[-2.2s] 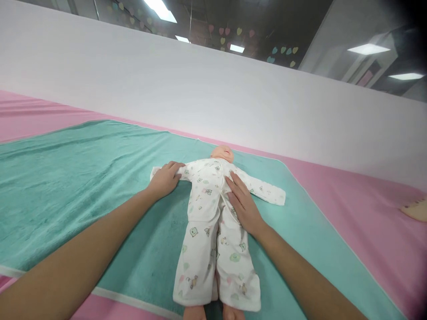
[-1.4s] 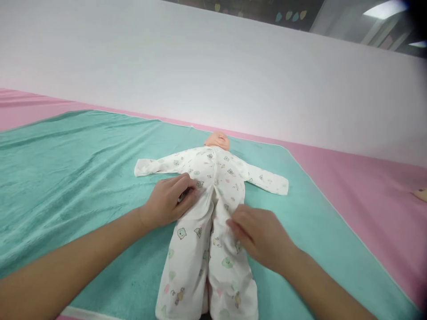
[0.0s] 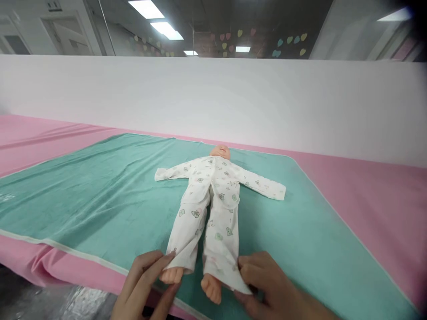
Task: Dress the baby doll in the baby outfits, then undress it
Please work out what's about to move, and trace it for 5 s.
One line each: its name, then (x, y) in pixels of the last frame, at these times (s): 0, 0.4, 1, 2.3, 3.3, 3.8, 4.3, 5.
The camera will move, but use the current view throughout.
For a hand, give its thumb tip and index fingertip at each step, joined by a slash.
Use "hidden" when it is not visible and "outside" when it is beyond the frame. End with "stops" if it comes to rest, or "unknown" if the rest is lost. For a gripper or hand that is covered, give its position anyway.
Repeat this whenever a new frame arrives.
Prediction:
left hand: (167, 277)/(175, 254) (161, 287)/(178, 273) (141, 264)/(159, 257) (152, 163)/(149, 158) (184, 182)/(188, 175) (188, 189)/(194, 185) (187, 189)/(201, 182) (189, 188)/(191, 193)
right hand: (238, 289)/(257, 298) outside/(212, 268) (206, 289)/(196, 289) (280, 187)/(281, 184) (239, 197)/(237, 191) (234, 206)/(223, 197) (239, 202)/(230, 203) (248, 188)/(249, 200)

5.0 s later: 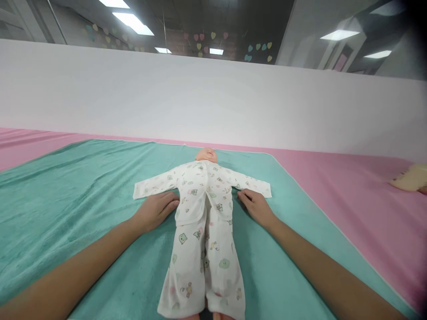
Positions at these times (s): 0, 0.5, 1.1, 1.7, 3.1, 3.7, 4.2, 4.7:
left hand: (178, 201)/(180, 206) (179, 197)/(168, 212) (178, 195)/(167, 215) (179, 230)/(171, 240) (149, 182)/(148, 184) (151, 185)/(151, 189) (152, 185)/(151, 188) (160, 176)/(161, 175)
right hand: (240, 192)/(242, 204) (233, 202)/(238, 212) (240, 197)/(248, 210) (230, 231)/(236, 239) (262, 184)/(260, 190) (254, 193)/(255, 200) (250, 196)/(258, 205) (246, 181)/(245, 190)

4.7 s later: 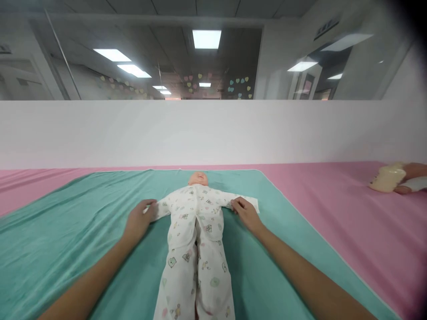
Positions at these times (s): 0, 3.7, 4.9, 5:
left hand: (157, 202)/(159, 202) (190, 192)/(194, 187) (188, 201)/(197, 196) (187, 203)/(197, 197)

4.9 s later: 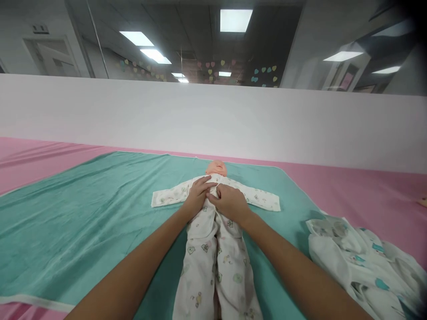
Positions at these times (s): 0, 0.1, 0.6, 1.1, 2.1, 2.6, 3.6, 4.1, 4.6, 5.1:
white animal-print baby shirt: (213, 196) (213, 197) (214, 197) (215, 194) (218, 195) (217, 185) stops
left hand: (208, 188)/(217, 184) (208, 190)/(217, 186) (207, 191)/(217, 187) (206, 197)/(217, 199) (216, 210)/(220, 206) (183, 188)/(182, 187) (167, 191)/(167, 188) (161, 192)/(162, 187) (162, 193)/(166, 187) (169, 190)/(174, 184)
right hand: (212, 191)/(221, 197) (213, 192)/(222, 199) (222, 191)/(227, 199) (212, 205)/(221, 213) (225, 198)/(228, 206) (255, 192)/(258, 199) (267, 195)/(264, 191) (266, 196)/(262, 191) (266, 196)/(261, 191) (264, 192)/(259, 185)

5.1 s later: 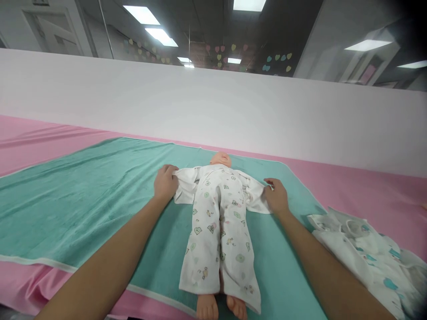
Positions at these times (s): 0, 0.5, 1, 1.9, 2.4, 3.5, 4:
white animal-print baby shirt: (220, 176) (189, 187) (187, 188) (188, 193) (190, 193) (260, 189) (260, 189)
left hand: (174, 177)/(179, 172) (186, 177)/(186, 180) (182, 175)/(182, 179) (183, 181)/(185, 171) (181, 180)/(184, 178) (210, 186)/(207, 175) (212, 192)/(207, 190)
right hand: (268, 186)/(264, 180) (197, 179)/(193, 175) (192, 178)/(187, 174) (194, 177)/(191, 172) (221, 172)/(219, 167) (235, 199)/(233, 184) (233, 203)/(239, 206)

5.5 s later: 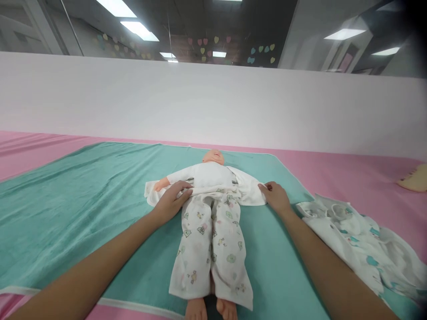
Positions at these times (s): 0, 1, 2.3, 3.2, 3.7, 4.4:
baby doll: (212, 181) (203, 175) (203, 177) (205, 181) stops
white animal-print baby shirt: (248, 188) (250, 188) (249, 194) (237, 194) (252, 193) (252, 193)
left hand: (192, 189)/(194, 188) (228, 185)/(234, 176) (239, 186)/(239, 179) unknown
right hand: (261, 185)/(265, 187) (274, 183)/(272, 186) (272, 182)/(270, 187) (252, 187)/(249, 180) (227, 201)/(226, 185) (227, 210)/(227, 209)

